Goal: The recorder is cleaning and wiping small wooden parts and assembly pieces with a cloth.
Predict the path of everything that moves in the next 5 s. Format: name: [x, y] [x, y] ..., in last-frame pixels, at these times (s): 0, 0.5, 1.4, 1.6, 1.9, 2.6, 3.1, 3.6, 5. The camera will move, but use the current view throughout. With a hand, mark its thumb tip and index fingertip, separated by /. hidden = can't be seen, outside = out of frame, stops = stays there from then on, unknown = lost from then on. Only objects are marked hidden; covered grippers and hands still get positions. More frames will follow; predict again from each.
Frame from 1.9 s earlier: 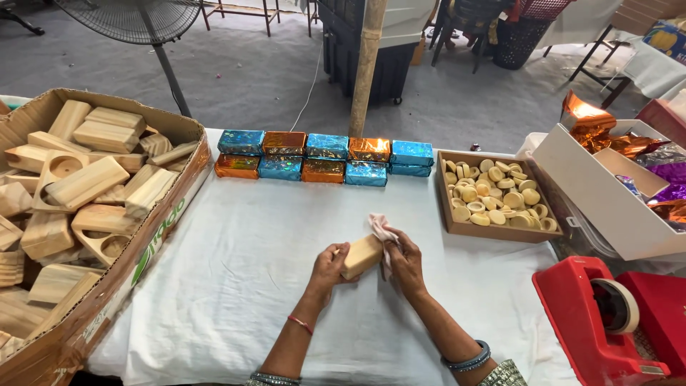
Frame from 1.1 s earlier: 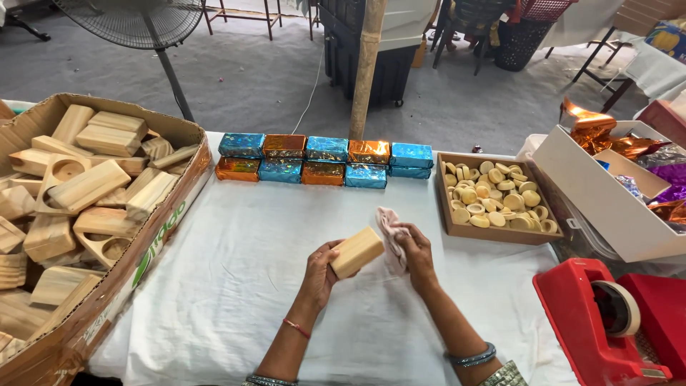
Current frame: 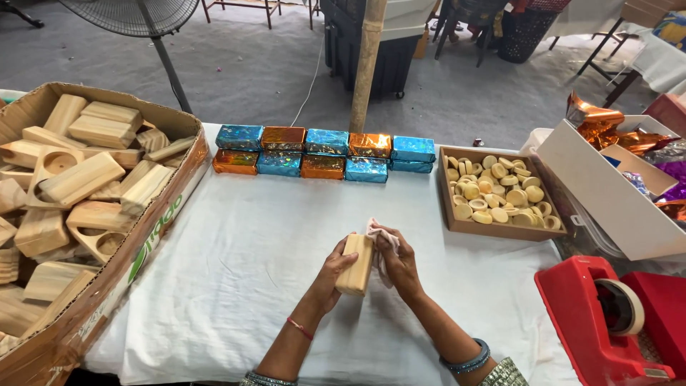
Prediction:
rectangular light wooden block: [355, 264] [322, 243] [335, 240] [330, 247] [356, 276] [338, 247] [353, 245] [366, 238] [370, 252]
pale pink cloth: [383, 244] [345, 267] [362, 269] [368, 282] [371, 248] [356, 261] [384, 235] [396, 234] [395, 238]
left hand: [355, 254]/[356, 234] [314, 239]/[313, 230] [327, 241]/[317, 232] [319, 239]/[325, 233] [356, 257]/[352, 233] [329, 239]/[320, 223] [324, 243]/[331, 229] [348, 251]/[350, 235] [354, 250]/[361, 245]
right hand: [382, 239]/[373, 228] [340, 284]/[341, 260] [346, 277]/[355, 270] [362, 270]/[364, 265] [380, 247]/[368, 237] [338, 283]/[354, 238] [369, 261]/[380, 221] [380, 243]/[395, 221] [389, 235]/[387, 230]

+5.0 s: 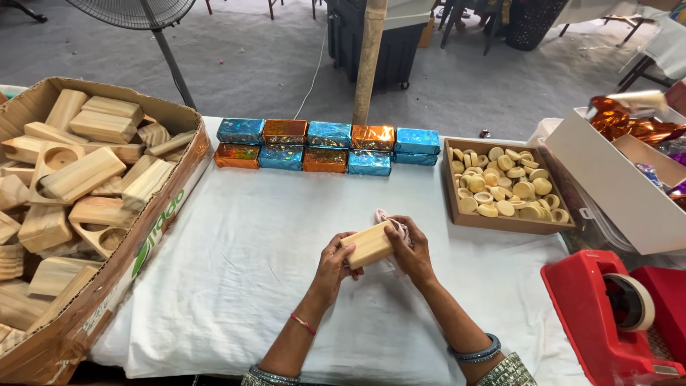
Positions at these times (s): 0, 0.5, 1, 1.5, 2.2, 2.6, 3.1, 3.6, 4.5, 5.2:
rectangular light wooden block: [369, 244] [357, 242] [363, 239] [370, 245] [362, 243] [361, 243] [359, 240] [332, 238] [355, 262] [332, 242]
pale pink cloth: [394, 229] [384, 231] [389, 230] [422, 219] [390, 230] [377, 232] [383, 242] [362, 254] [392, 239] [360, 256]
left hand: [353, 243]/[360, 237] [341, 237]/[342, 229] [349, 238]/[335, 221] [367, 264]/[345, 222] [368, 264]/[351, 235] [366, 265]/[348, 233] [361, 253]/[333, 212] [323, 232]/[314, 219] [355, 253]/[343, 227] [327, 234]/[313, 217]
right hand: [388, 227]/[386, 222] [378, 236]/[379, 221] [372, 258]/[381, 223] [414, 226]/[417, 204] [374, 251]/[371, 229] [371, 253]/[371, 227] [370, 268]/[374, 227] [352, 268]/[358, 235] [393, 231]/[388, 216] [351, 268]/[356, 247]

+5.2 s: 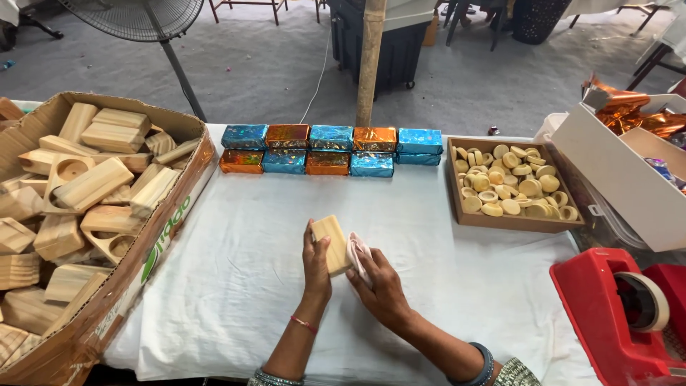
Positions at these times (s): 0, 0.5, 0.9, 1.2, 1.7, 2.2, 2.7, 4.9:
rectangular light wooden block: [331, 244] [352, 248] [357, 235] [352, 237] [351, 231] [359, 236] [366, 230] [343, 219]
pale pink cloth: [358, 257] [376, 243] [389, 237] [381, 244] [347, 274] [419, 229] [421, 232] [392, 215]
left hand: [326, 237]/[312, 220] [320, 234]/[325, 223] [336, 240]/[337, 232] [341, 239]/[335, 234] [340, 239]/[333, 227] [350, 236]/[344, 224] [353, 222]/[345, 206] unknown
right hand: [350, 270]/[354, 248] [359, 267]/[364, 227] [368, 246]/[384, 212] [366, 252]/[388, 221] [356, 287]/[347, 264] [424, 224]/[418, 214] [424, 225]/[420, 216] unknown

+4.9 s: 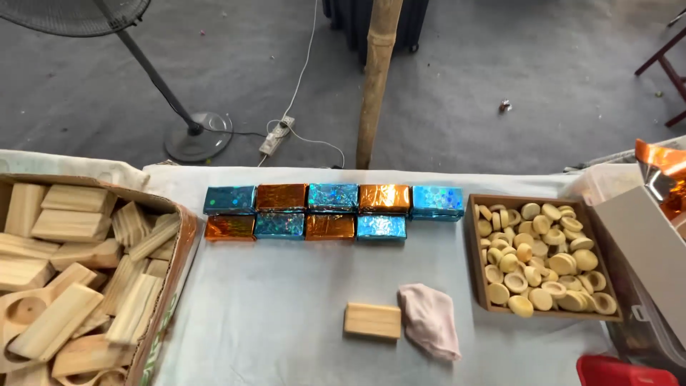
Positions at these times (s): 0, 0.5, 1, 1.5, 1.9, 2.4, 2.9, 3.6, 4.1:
rectangular light wooden block: [372, 321] [372, 321] [372, 321] [395, 246] [408, 235] [381, 241] [396, 245] stops
pale pink cloth: [430, 320] [430, 320] [430, 320] [455, 249] [382, 240] [400, 245] [486, 242] [472, 239] [497, 246]

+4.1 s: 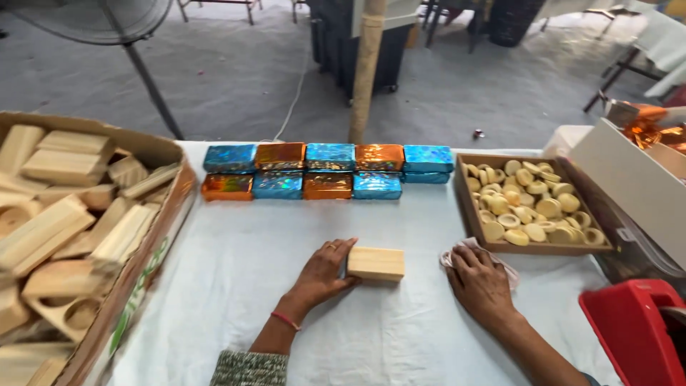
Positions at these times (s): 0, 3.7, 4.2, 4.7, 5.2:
rectangular light wooden block: [375, 263] [349, 253] stops
left hand: [358, 284]/[355, 239] outside outside outside outside

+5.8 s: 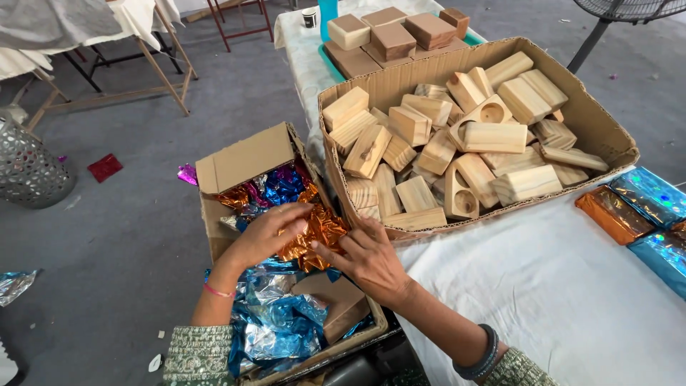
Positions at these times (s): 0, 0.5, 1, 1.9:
orange foil sheet: [313, 238] [337, 246] [379, 316] [400, 288]
left hand: [303, 225]/[309, 208] [288, 220]/[286, 218] [283, 236]/[289, 231] [308, 252]/[306, 227]
right hand: [343, 255]/[319, 240] [375, 268]/[368, 260] [459, 341]/[459, 334] [474, 288]/[465, 283]

